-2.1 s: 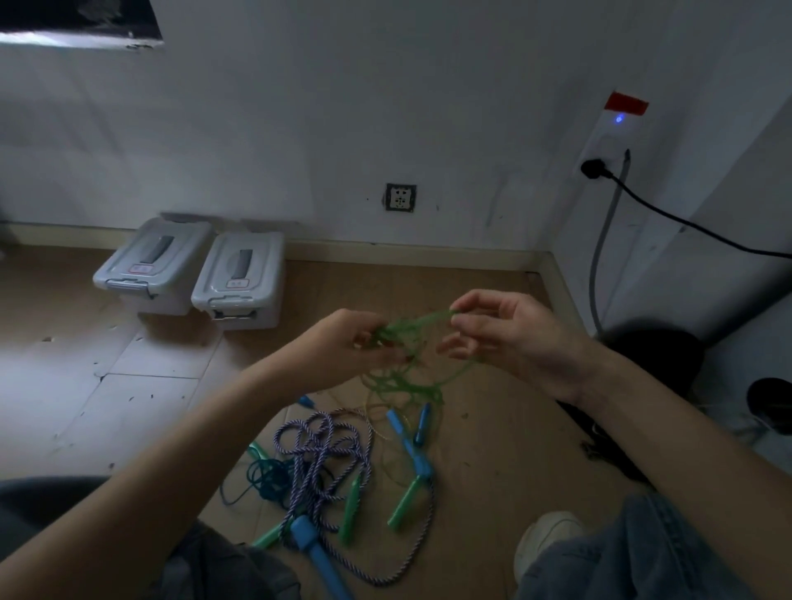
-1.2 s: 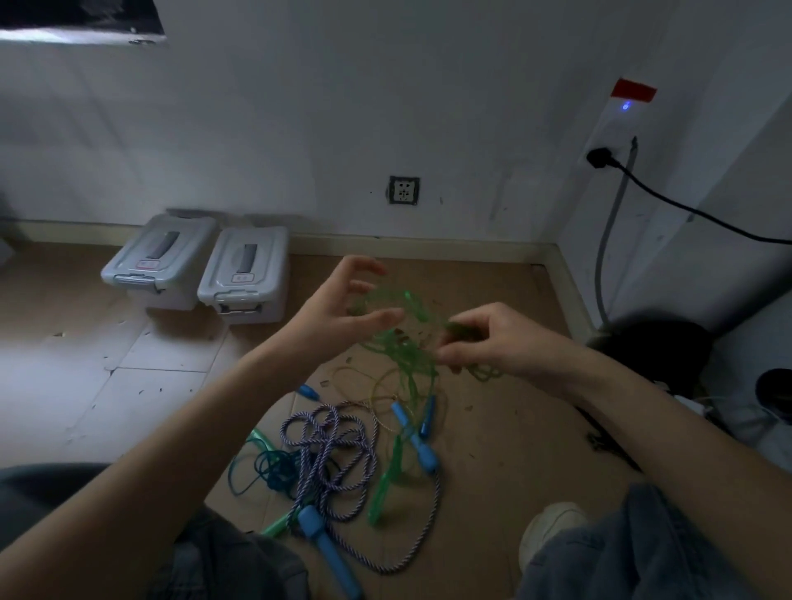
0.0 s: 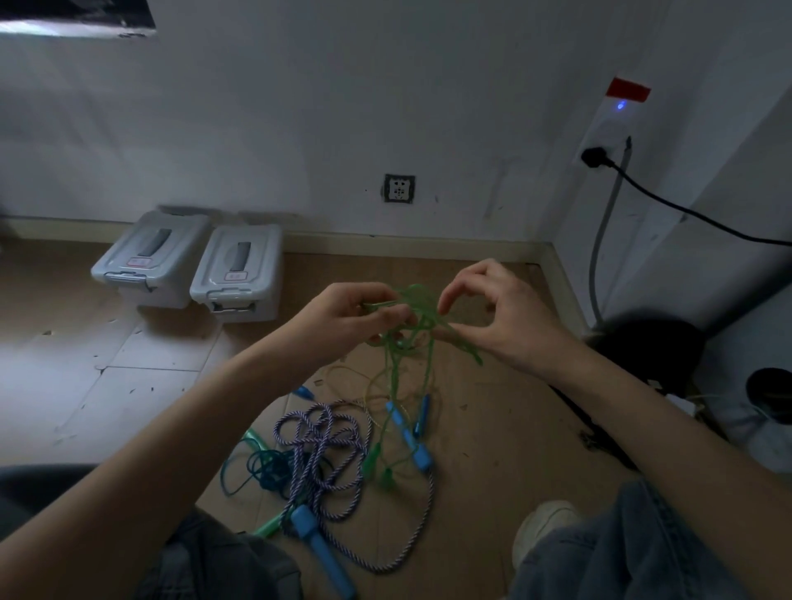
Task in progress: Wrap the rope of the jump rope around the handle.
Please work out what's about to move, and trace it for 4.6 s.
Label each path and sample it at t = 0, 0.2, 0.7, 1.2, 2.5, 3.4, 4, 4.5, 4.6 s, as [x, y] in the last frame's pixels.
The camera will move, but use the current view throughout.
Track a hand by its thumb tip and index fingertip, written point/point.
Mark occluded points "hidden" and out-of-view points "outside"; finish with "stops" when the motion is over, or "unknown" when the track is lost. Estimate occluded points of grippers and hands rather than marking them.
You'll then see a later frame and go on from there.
green jump rope: [412, 323] [415, 328] [411, 360] [388, 339] [390, 354] [414, 360] [400, 333] [393, 380] [413, 398]
left hand: [407, 313]/[417, 327] [409, 313]/[419, 330] [408, 347]/[403, 347] [361, 327]/[366, 325] [400, 354]/[413, 342] [394, 341]/[405, 304] [319, 351]/[336, 298] [402, 317]/[447, 256] [403, 301]/[439, 257]
right hand: [424, 329]/[434, 315] [417, 341]/[431, 330] [426, 342]/[429, 339] [473, 291]/[475, 297] [412, 368]/[420, 355] [434, 304]/[428, 316] [490, 257]/[494, 301] [401, 378]/[391, 344] [400, 358]/[397, 368]

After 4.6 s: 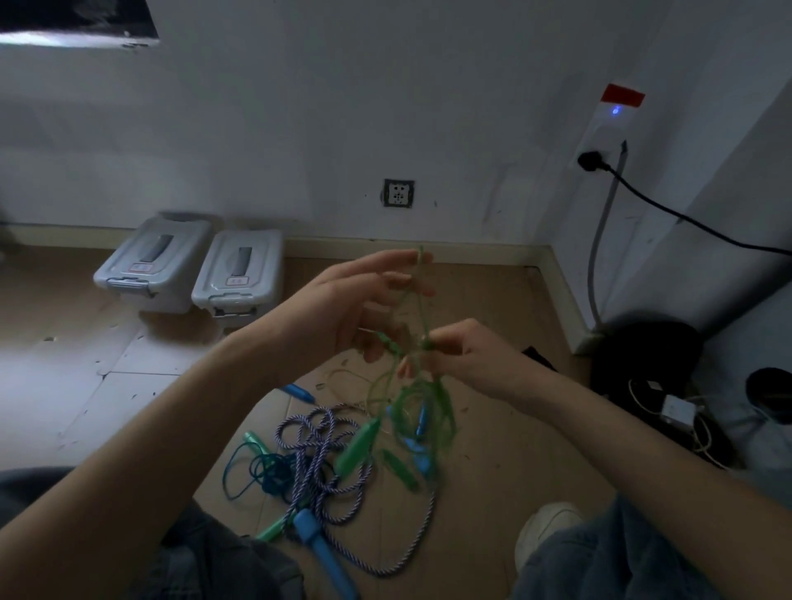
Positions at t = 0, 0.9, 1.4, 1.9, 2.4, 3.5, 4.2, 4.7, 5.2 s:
green jump rope: [415, 398] [481, 358] [487, 357] [451, 358] [448, 353] [456, 352] [430, 359] [431, 360] [422, 363]
left hand: [404, 304]/[440, 260] [426, 334]/[436, 330] [418, 328]/[438, 324] [363, 277]/[373, 265] [398, 327]/[404, 316] [384, 357]/[387, 379] [373, 300]/[383, 322] [375, 332]/[370, 337] [413, 334]/[414, 335]
right hand: [402, 360]/[399, 370] [449, 278]/[441, 298] [518, 263]/[502, 273] [456, 317]/[445, 316] [447, 288]/[437, 304] [476, 270]/[469, 285] [455, 319]/[442, 313] [473, 284]/[473, 284] [456, 295]/[449, 301]

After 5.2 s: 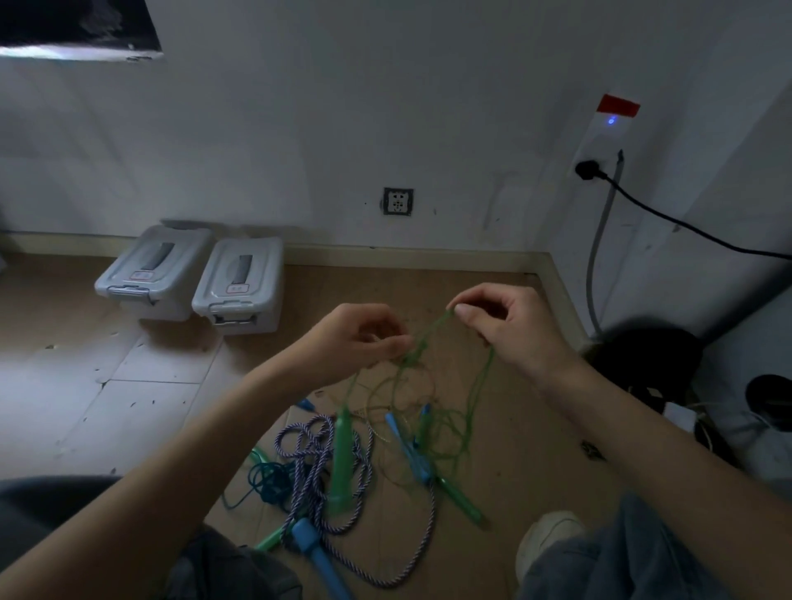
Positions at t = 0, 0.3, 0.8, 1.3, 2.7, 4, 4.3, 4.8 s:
green jump rope: [421, 371] [456, 379] [417, 375] [392, 394] [395, 409] [415, 352] [447, 332] [457, 347]
left hand: [411, 342]/[412, 343] [390, 338]/[390, 319] [424, 357]/[423, 322] [371, 279]/[383, 291] [402, 260]/[418, 286] [411, 347]/[411, 347] [390, 323]/[402, 326] [445, 339]/[431, 337]
right hand: [454, 304]/[447, 309] [481, 287]/[472, 295] [447, 300]/[438, 306] [426, 359]/[418, 371] [424, 424]/[401, 344] [446, 316]/[451, 322] [471, 289]/[471, 288] [474, 276]/[469, 316]

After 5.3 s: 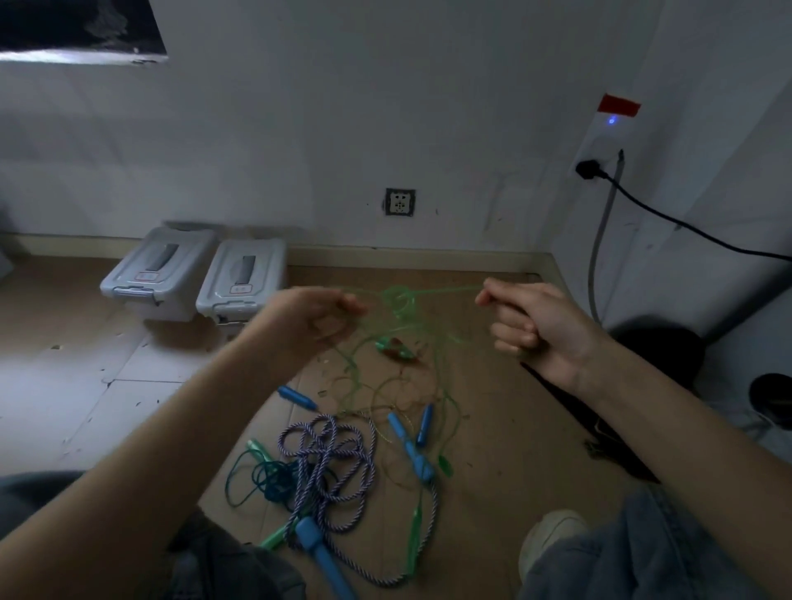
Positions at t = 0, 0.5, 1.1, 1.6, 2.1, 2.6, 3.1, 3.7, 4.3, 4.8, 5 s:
green jump rope: [403, 328] [387, 353] [468, 375] [418, 344] [379, 357] [393, 381] [398, 346] [367, 395] [393, 370] [373, 402] [368, 395]
left hand: [345, 296]/[349, 304] [407, 291]/[410, 288] [425, 357]/[428, 320] [371, 354]/[368, 353] [346, 300]/[351, 311] [429, 340]/[423, 313] [349, 336]/[345, 336] [386, 269]/[417, 274] [370, 273]/[395, 284] [343, 332]/[354, 329] [354, 322]/[363, 346]
right hand: [482, 279]/[482, 301] [403, 361]/[387, 318] [459, 300]/[448, 307] [488, 275]/[471, 289] [477, 335]/[480, 356] [402, 382]/[396, 350] [484, 273]/[474, 285] [385, 410]/[380, 406] [469, 396]/[458, 372] [484, 260]/[468, 275] [485, 298]/[475, 302]

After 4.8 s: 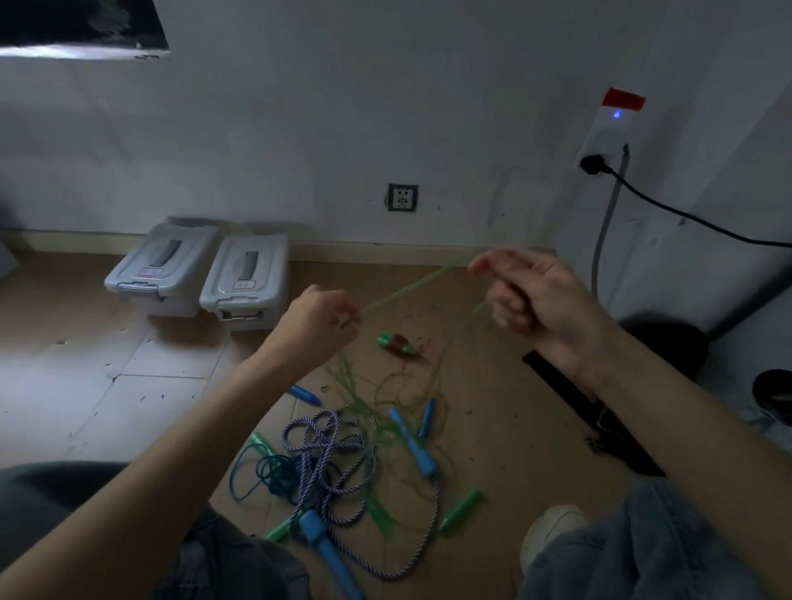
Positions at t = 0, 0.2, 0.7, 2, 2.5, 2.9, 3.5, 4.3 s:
green jump rope: [377, 396] [372, 389] [383, 398] [400, 360] [430, 357] [421, 352] [414, 350] [440, 317]
left hand: [347, 327]/[358, 324] [359, 317]/[367, 341] [368, 379]/[368, 396] [398, 298]/[407, 306] [429, 321]/[424, 321] [413, 310]/[415, 312] [392, 285]/[401, 288] [382, 269]/[428, 267]
right hand: [488, 254]/[472, 269] [489, 293]/[479, 297] [493, 258]/[483, 267] [413, 337]/[426, 336] [432, 311]/[438, 313] [422, 326]/[433, 325] [419, 328]/[443, 337] [509, 248]/[524, 265]

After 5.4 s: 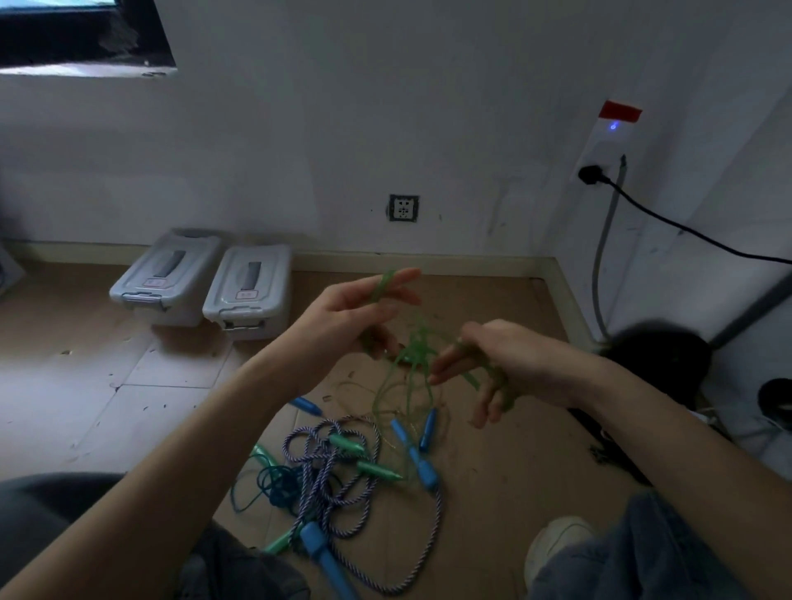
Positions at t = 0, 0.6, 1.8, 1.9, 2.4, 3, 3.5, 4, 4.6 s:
green jump rope: [415, 359] [421, 350] [413, 367] [411, 378] [398, 354] [376, 352] [402, 368] [409, 354] [427, 358]
left hand: [398, 311]/[425, 276] [437, 356]/[423, 354] [427, 350]/[430, 353] [432, 362]/[434, 352] [389, 320]/[390, 334] [380, 312]/[382, 319] [417, 361]/[418, 341] [397, 331]/[388, 312] [404, 313]/[411, 311]
right hand: [454, 337]/[434, 380] [405, 394]/[431, 350] [425, 347]/[416, 334] [426, 345]/[416, 340] [438, 351]/[432, 351] [467, 311]/[460, 275] [412, 354]/[417, 343] [433, 340]/[437, 339] [439, 329]/[437, 340]

